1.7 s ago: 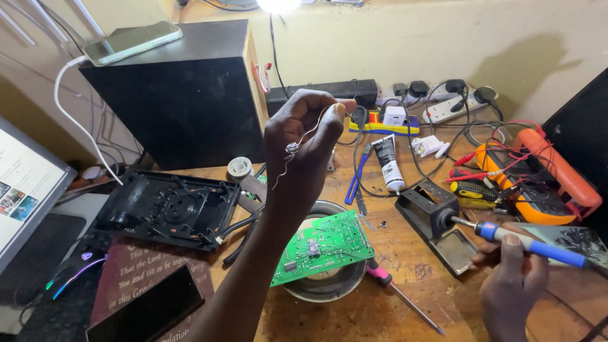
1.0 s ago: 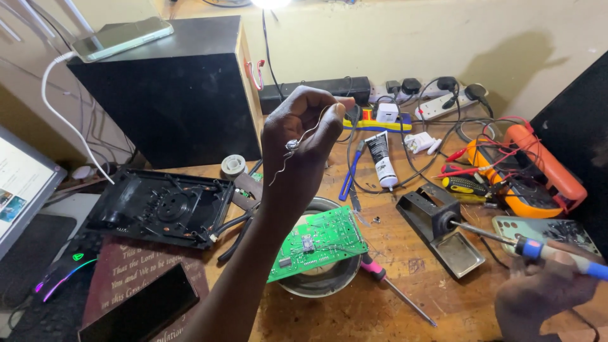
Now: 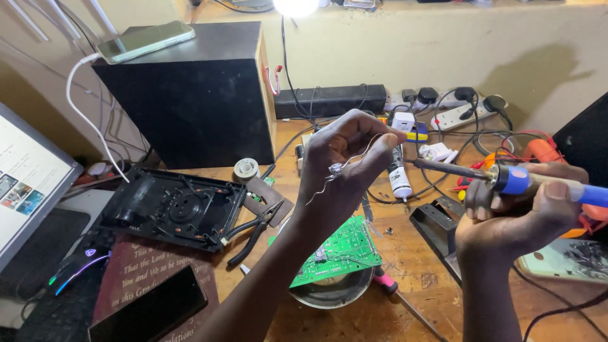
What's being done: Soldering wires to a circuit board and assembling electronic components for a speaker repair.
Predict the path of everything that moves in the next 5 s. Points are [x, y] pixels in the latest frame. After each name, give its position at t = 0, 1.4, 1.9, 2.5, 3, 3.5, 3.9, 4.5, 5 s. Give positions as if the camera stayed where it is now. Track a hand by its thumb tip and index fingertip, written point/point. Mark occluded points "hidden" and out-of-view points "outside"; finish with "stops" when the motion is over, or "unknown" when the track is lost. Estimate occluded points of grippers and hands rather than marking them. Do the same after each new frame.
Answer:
coiled silver solder wire: [335, 168] [337, 169] [342, 171] [344, 173] [347, 175] [346, 174] [348, 174] [350, 178] [352, 180]
left hand: [393, 138]/[396, 144] [394, 142]/[395, 148] [396, 147]/[396, 151] [398, 152]/[399, 152] [397, 154]/[399, 154] [399, 153]/[400, 153] [401, 155]/[401, 155] [401, 160]/[400, 158] [408, 159]/[400, 162]

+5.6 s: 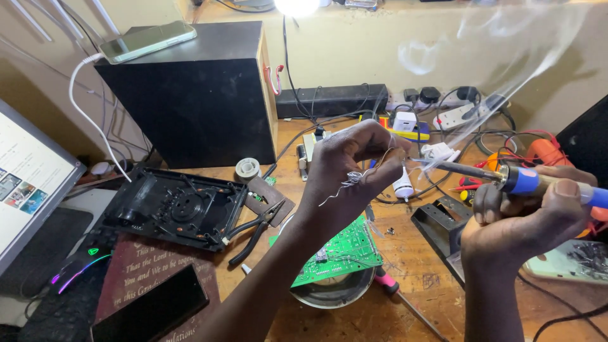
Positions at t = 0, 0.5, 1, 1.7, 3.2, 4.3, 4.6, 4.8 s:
blue soldering iron: [534, 183] [529, 182] [533, 182] [533, 182] [536, 184] [549, 185] [547, 185] [552, 188]
left hand: [401, 158]/[395, 163] [405, 156]/[402, 158] [403, 158]/[405, 159] [407, 160]/[404, 164] [407, 160]/[405, 161] [407, 156]/[410, 155] stops
right hand: [564, 188]/[538, 182] [560, 186]/[535, 180] [564, 187]/[536, 182] [562, 187]/[534, 181] [563, 189]/[536, 185] [578, 188]/[536, 207] [574, 189]/[540, 202] [580, 189]/[548, 198]

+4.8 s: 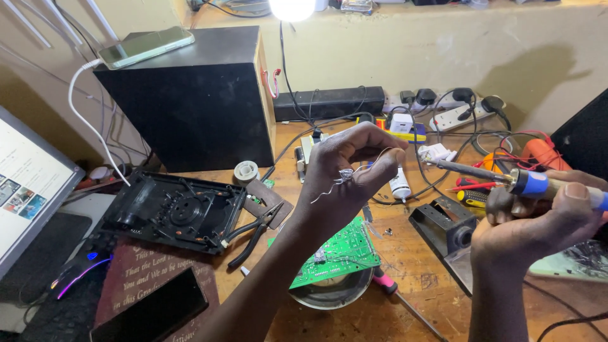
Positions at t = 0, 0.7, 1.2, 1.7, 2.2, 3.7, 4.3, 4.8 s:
blue soldering iron: [541, 185] [561, 264] [510, 234] [487, 249] stops
short thin wire: [404, 149] [410, 155] [400, 146] [410, 149] [407, 153] [379, 170] [274, 106] [283, 129]
left hand: [400, 156]/[404, 155] [408, 158]/[407, 163] [396, 149]/[395, 154] [403, 153]/[407, 156] [403, 157]/[410, 153] [372, 172]/[373, 170] [268, 121]/[263, 121] [281, 136]/[275, 132]
right hand: [570, 187]/[540, 196] [576, 263]/[572, 257] [494, 224]/[480, 223] [453, 241]/[435, 254] [401, 153]/[413, 159] [382, 170]/[381, 174] [275, 207]/[270, 197] [245, 188]/[243, 183]

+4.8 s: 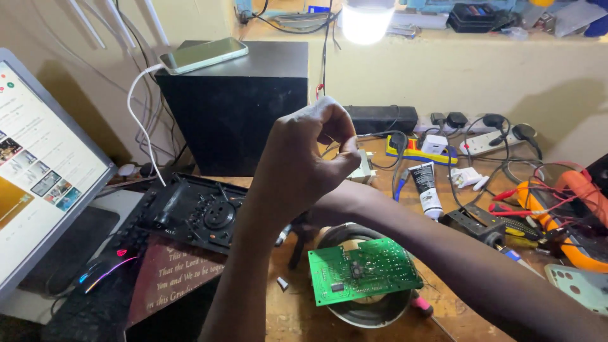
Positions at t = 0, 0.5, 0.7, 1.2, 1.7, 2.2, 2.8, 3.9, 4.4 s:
short thin wire: [356, 141] [393, 128] [396, 126] [394, 121] [375, 122] [377, 128] [376, 129] [381, 129] [341, 132]
black needle-nose pliers: [299, 237] [408, 128] [411, 125] [402, 127] [387, 133] [386, 137] [386, 137] [387, 140] [394, 144]
left hand: [353, 147]/[349, 143] [389, 135]/[385, 138] [392, 131]/[391, 132] [391, 130]/[388, 128] [370, 135]/[366, 131] [372, 138]/[369, 133] [372, 138]/[370, 134] [373, 135]/[375, 134] [333, 128]/[333, 129]
right hand: [289, 194]/[287, 189] [402, 143]/[407, 130] [401, 134]/[409, 124] [389, 168]/[372, 122] [371, 177]/[362, 162] [372, 172]/[366, 163] [369, 168]/[370, 166] [366, 178]/[362, 177] [385, 166]/[385, 165]

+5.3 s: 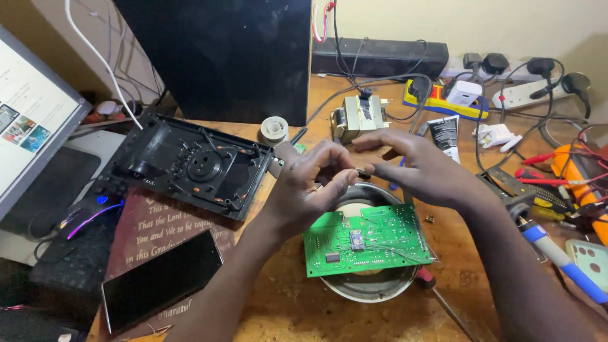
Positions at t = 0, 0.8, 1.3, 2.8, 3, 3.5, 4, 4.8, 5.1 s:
short thin wire: [359, 170] [347, 159] [419, 177] [371, 152] [371, 150] [392, 143] hidden hidden hidden
small blue circuit module with wires: [356, 240] [365, 236] [438, 203] [354, 302] [357, 302] [408, 277] [459, 91] [503, 97] [503, 96]
left hand: [351, 171]/[349, 170] [342, 163]/[336, 166] [409, 185]/[394, 177] [362, 152]/[355, 152] [364, 153]/[356, 149] [382, 142]/[382, 138] [449, 54]/[466, 38] [516, 80]/[503, 89] [513, 79]/[499, 87]
right hand: [366, 168]/[355, 143] [365, 251]/[365, 233] [477, 216]/[435, 206] [356, 298]/[358, 290] [357, 298]/[362, 294] [435, 268]/[431, 260] [510, 77]/[503, 77] [550, 109]/[532, 71] [530, 110]/[527, 107]

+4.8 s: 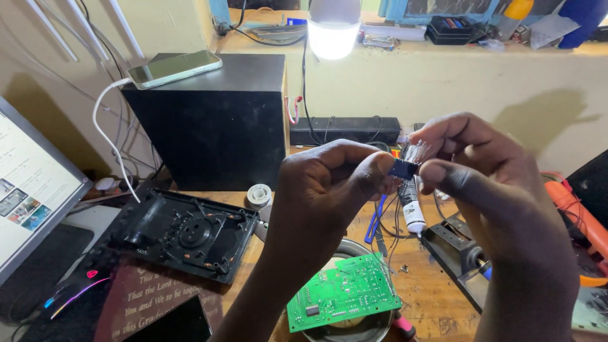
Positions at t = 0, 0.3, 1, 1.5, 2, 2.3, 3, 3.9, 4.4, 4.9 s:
small blue circuit module with wires: [403, 169] [402, 169] [408, 167] [404, 171] [413, 163] [417, 165] [418, 164] [396, 218] [391, 209] [347, 181]
left hand: [390, 164]/[394, 167] [385, 165]/[389, 166] [390, 165]/[391, 163] [389, 165]/[388, 155] [353, 145]/[366, 126] [357, 148]/[376, 136] [378, 169]/[401, 155] [340, 246]/[350, 239] [283, 208]/[298, 195] [323, 169]/[329, 150]
right hand: [425, 178]/[416, 153] [419, 178]/[419, 175] [427, 177]/[429, 170] [410, 186]/[422, 182] [406, 181]/[423, 152] [406, 178]/[419, 147] [407, 177]/[437, 143] [398, 230]/[396, 196] [393, 219]/[396, 192] [347, 187]/[344, 162]

